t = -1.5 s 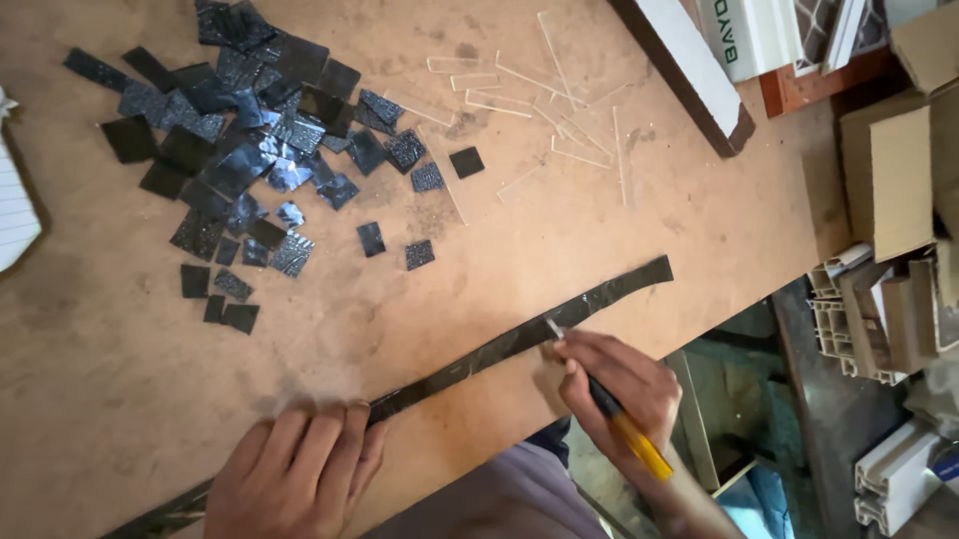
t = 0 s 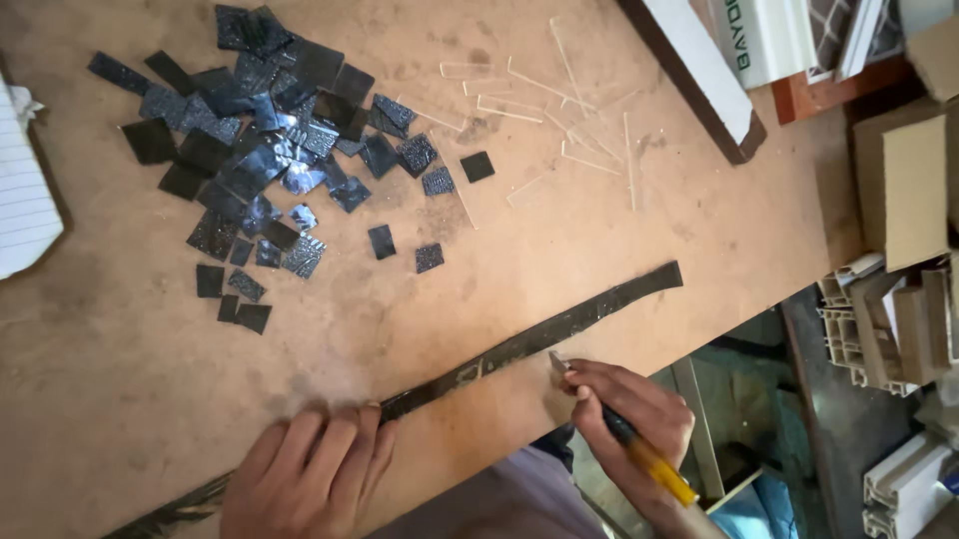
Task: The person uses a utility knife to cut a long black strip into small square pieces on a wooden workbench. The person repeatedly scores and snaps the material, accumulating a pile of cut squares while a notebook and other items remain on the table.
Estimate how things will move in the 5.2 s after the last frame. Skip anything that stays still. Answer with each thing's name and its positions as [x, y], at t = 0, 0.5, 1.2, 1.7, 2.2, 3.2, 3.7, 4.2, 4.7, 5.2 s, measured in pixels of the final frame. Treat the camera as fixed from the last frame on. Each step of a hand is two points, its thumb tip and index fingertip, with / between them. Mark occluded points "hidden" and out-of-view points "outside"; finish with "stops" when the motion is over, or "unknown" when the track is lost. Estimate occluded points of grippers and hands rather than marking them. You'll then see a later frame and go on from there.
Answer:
yellow and black cutter knife: [625, 433] [609, 420] [608, 422] [604, 433] [607, 440] [630, 458] [673, 461] [677, 414] [668, 415] [675, 420]
long black strip: [414, 398] [413, 401] [411, 401] [415, 407] [409, 404] [408, 407] [434, 398] [460, 403] [451, 411] [455, 413]
left hand: [384, 420]/[363, 407] [389, 427]/[365, 410] [391, 431]/[370, 410] [390, 432]/[367, 414] [389, 428]/[368, 410] [398, 425]/[380, 413] [437, 415]/[423, 409] [359, 470]/[361, 442] [311, 493]/[295, 483] [324, 489]/[316, 479]
right hand: [584, 390]/[574, 373] [567, 372]/[559, 355] [565, 374]/[559, 357] [562, 385]/[558, 364] [565, 393]/[556, 374] [585, 405]/[578, 392] [638, 402]/[631, 387] [635, 365]/[630, 356] [624, 365]/[615, 352] [633, 374]/[622, 360]

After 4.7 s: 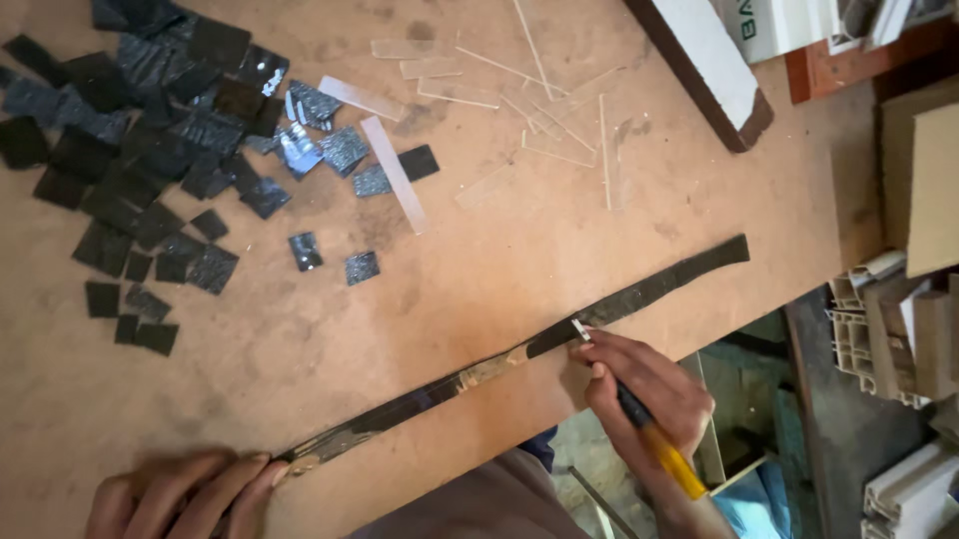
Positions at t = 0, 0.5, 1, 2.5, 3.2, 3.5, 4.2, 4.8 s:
left hand: [271, 479]/[255, 469] [283, 477]/[274, 466] [282, 480]/[265, 469] [297, 459]/[283, 448] [299, 462]/[281, 450] [297, 459]/[282, 452] stops
right hand: [598, 360]/[589, 345] [607, 369]/[596, 355] [588, 364]/[578, 349] [591, 374]/[607, 338] [595, 371]/[599, 352] [595, 371]/[594, 356] [589, 360]/[590, 346] [589, 363]/[586, 348]

